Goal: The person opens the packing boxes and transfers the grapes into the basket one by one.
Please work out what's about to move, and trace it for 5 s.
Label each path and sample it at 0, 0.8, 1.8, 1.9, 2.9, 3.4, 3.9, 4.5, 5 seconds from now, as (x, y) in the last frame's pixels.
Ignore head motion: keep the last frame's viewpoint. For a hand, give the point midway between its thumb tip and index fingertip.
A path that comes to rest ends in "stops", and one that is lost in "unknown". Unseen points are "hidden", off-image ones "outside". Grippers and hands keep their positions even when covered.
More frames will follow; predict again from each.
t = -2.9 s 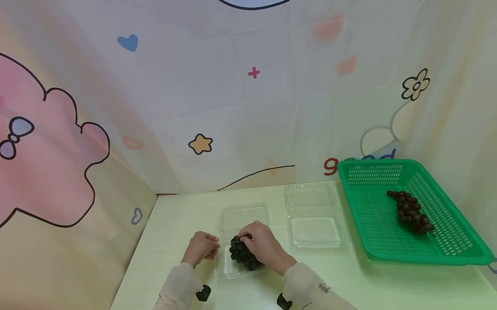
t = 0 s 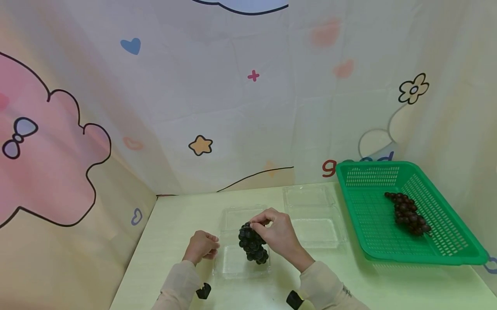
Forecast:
dark purple grape bunch: (252, 243) (252, 239) (258, 234) (260, 233) (275, 222) (285, 218) (298, 215) (312, 211) (327, 207)
right hand: (253, 220) (252, 216) (260, 209) (261, 207) (277, 196) (288, 191) (301, 188) (315, 183) (330, 180)

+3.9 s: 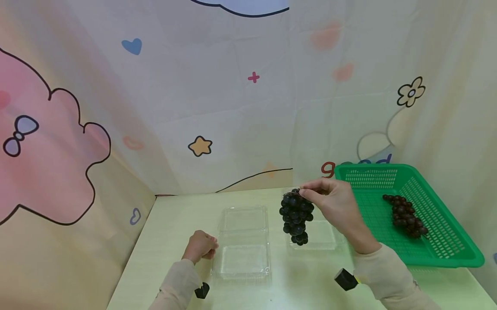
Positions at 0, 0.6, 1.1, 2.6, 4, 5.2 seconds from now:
dark purple grape bunch: (296, 215) (310, 212) (325, 208) (375, 207) (398, 214) (392, 203)
right hand: (299, 188) (313, 184) (328, 181) (381, 179) (403, 186) (395, 176)

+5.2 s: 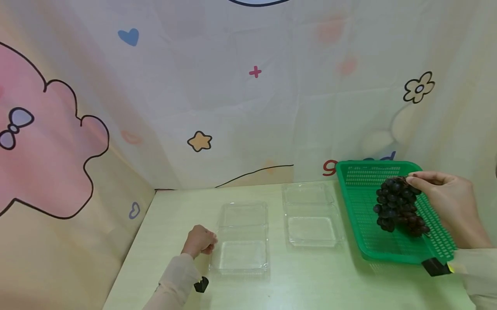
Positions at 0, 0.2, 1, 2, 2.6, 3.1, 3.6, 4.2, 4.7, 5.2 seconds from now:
dark purple grape bunch: (394, 201) (394, 200) (386, 189) (374, 180) (370, 177) (367, 172) (364, 179) (366, 189) (367, 199) (367, 205)
right hand: (399, 175) (398, 172) (389, 165) (377, 161) (373, 161) (371, 159) (371, 168) (372, 179) (373, 190) (371, 199)

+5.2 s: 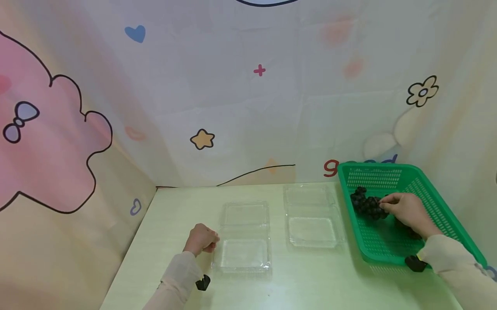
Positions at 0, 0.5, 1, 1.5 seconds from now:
right hand: (372, 201) (372, 210) (372, 218) unknown

